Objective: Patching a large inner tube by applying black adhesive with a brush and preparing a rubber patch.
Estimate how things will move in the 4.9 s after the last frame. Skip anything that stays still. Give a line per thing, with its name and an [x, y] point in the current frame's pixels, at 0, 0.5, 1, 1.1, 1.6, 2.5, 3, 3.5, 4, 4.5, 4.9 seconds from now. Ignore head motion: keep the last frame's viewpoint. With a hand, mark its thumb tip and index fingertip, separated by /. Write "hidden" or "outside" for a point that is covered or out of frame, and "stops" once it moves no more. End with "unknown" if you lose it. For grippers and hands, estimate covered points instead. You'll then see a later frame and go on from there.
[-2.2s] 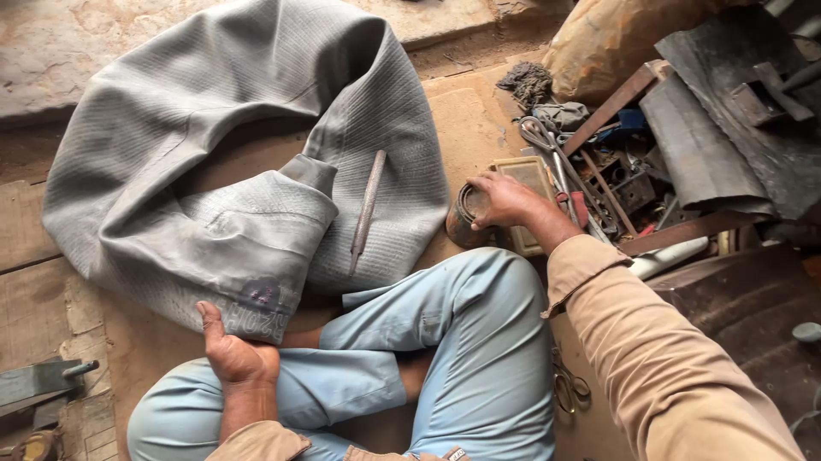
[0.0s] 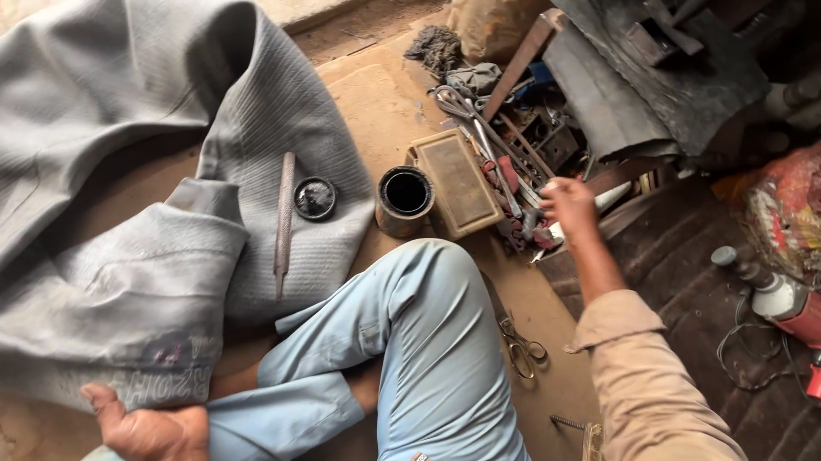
large grey inner tube: hidden hidden [153, 262] [156, 260] [170, 218] [219, 164] [175, 230] [135, 289] [165, 299] [151, 320] [100, 292]
grey-handled adhesive brush: hidden hidden hidden hidden hidden hidden [541, 135] [537, 189] [468, 180] [472, 192] [480, 153]
right hand: [552, 185]/[550, 181] [538, 200]/[542, 193] [508, 253]/[516, 230] [500, 267]/[509, 235] [523, 159]/[523, 152] [584, 96]/[577, 97] [550, 120]/[541, 124] [538, 183]/[551, 150] [467, 181]/[471, 181] [471, 186]/[475, 187] [476, 146]/[471, 147]

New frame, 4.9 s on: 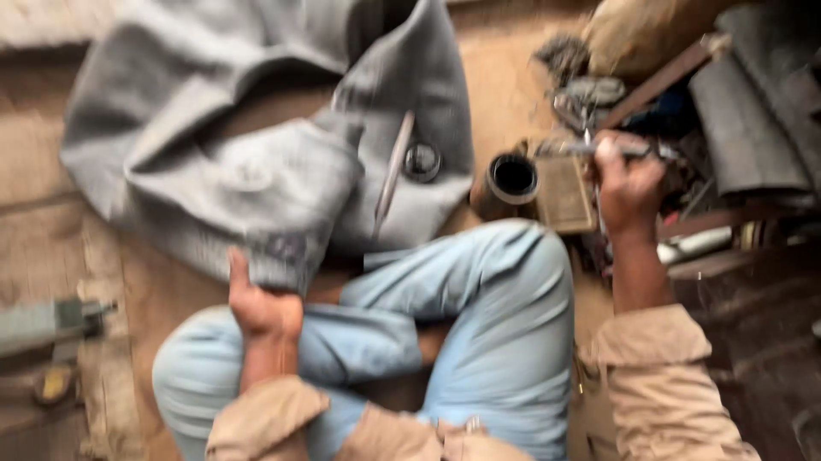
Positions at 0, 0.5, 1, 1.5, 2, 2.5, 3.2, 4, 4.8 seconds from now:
large grey inner tube: [263, 173] [280, 183] [280, 178] [274, 189] [263, 196] [258, 204] [253, 207] [286, 197] [273, 193]
grey-handled adhesive brush: [600, 150] [532, 176] [529, 180] [573, 177] [553, 190] [570, 189] [584, 168] [432, 186] [321, 252]
left hand: [229, 250]/[249, 225] [240, 259]/[257, 245] [240, 257]/[251, 244] [235, 261]/[250, 246] [228, 269]/[249, 250] [224, 274]/[246, 252] [225, 278]/[249, 254] [257, 267]/[284, 250] [254, 267]/[290, 251]
right hand: [599, 142]/[593, 143] [532, 174]/[538, 171] [523, 181]/[528, 176] [601, 173]/[599, 169] [592, 191]/[582, 194] [602, 201]/[592, 199] [617, 194]/[617, 187] [468, 193]/[458, 183] [322, 248]/[321, 245]

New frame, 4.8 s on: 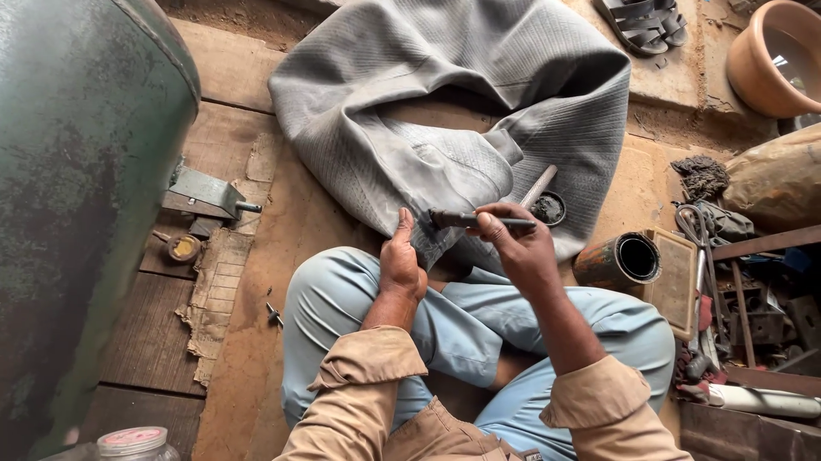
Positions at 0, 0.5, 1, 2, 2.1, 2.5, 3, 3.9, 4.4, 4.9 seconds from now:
grey-handled adhesive brush: [480, 220] [510, 215] [479, 221] [472, 229] [465, 235] [468, 242] [478, 230] [473, 242] [479, 237] [471, 248]
right hand: [486, 217]/[480, 215] [521, 211]/[512, 204] [476, 224]/[478, 220] [468, 237]/[468, 225] [463, 240]/[464, 229] [464, 248]/[464, 238] [472, 236]/[474, 226] [471, 243]/[476, 238] [474, 239]/[478, 235] [466, 245]/[471, 240]

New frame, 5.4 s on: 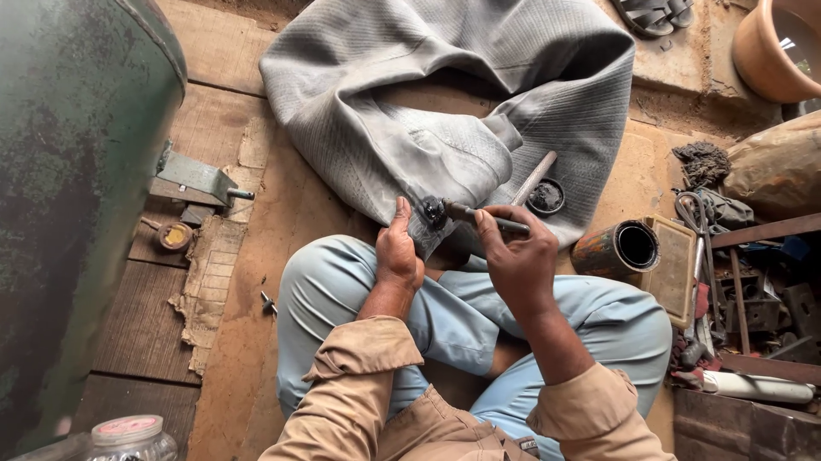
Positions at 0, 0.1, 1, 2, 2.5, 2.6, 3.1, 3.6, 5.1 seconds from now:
grey-handled adhesive brush: [486, 219] [475, 221] [490, 218] [490, 216] [474, 235] [470, 232] [466, 235] [482, 235] [474, 227]
right hand: [476, 216]/[479, 214] [470, 219]/[472, 218] [484, 214]/[487, 214] [493, 220]/[493, 212] [472, 243]/[471, 230] [466, 238]/[466, 226] [464, 244]/[462, 231] [484, 251]/[478, 236] [481, 239]/[471, 228]

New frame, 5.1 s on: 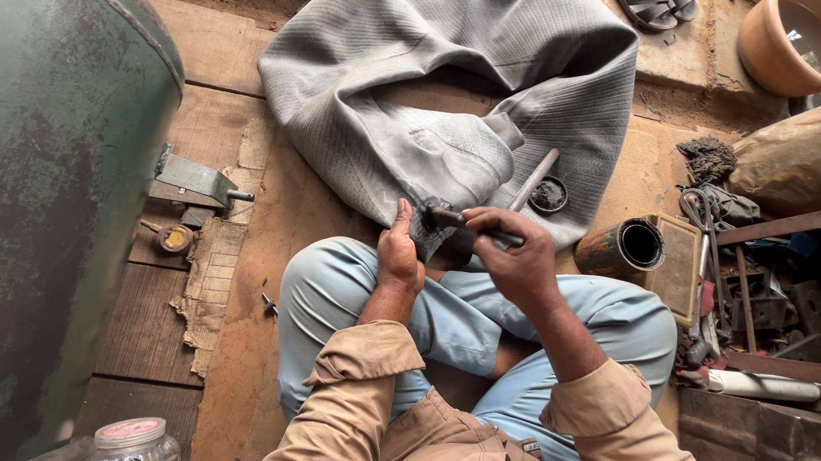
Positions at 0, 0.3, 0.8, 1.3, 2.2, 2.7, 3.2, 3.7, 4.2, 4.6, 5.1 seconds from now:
right hand: [481, 239]/[471, 227] [481, 236]/[469, 224] [475, 229]/[468, 216] [464, 235]/[465, 221] [469, 226]/[470, 215] [470, 233]/[472, 221] [478, 236]/[479, 224] [478, 247]/[480, 235] [482, 235]/[485, 222] [482, 234]/[484, 222] [480, 245]/[479, 231]

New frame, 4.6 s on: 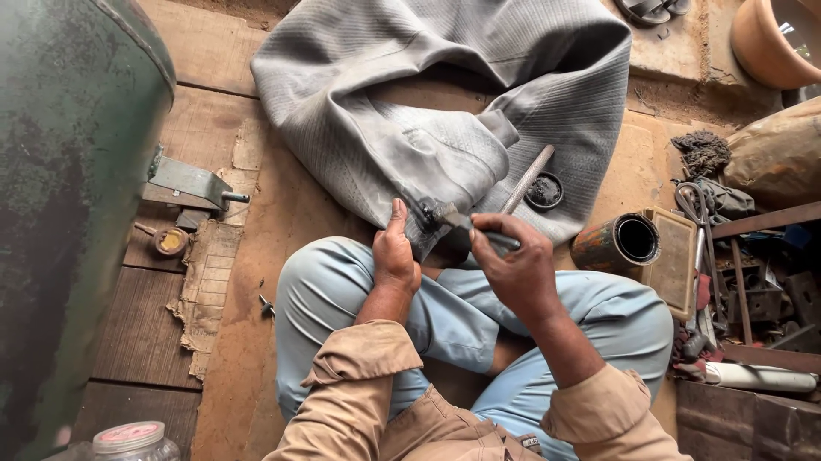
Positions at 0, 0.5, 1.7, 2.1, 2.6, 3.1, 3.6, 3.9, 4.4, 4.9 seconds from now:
grey-handled adhesive brush: [477, 228] [476, 233] [486, 226] [475, 236] [509, 218] [719, 216] [659, 233] [653, 229] [691, 236] [714, 254]
left hand: [393, 201]/[413, 200] [392, 200]/[416, 201] [391, 202]/[409, 204] [387, 202]/[410, 202] [388, 200]/[408, 201] [378, 200]/[397, 192] [394, 188]/[397, 183] [400, 184]/[399, 181] [398, 182]/[399, 179] [393, 186]/[396, 182]
right hand: [475, 232]/[477, 220] [474, 243]/[472, 229] [497, 231]/[493, 219] [477, 240]/[474, 226] [514, 221]/[513, 208] [718, 216]/[734, 210] [660, 233]/[668, 230] [644, 231]/[651, 228] [696, 237]/[703, 234] [738, 261]/[730, 259]

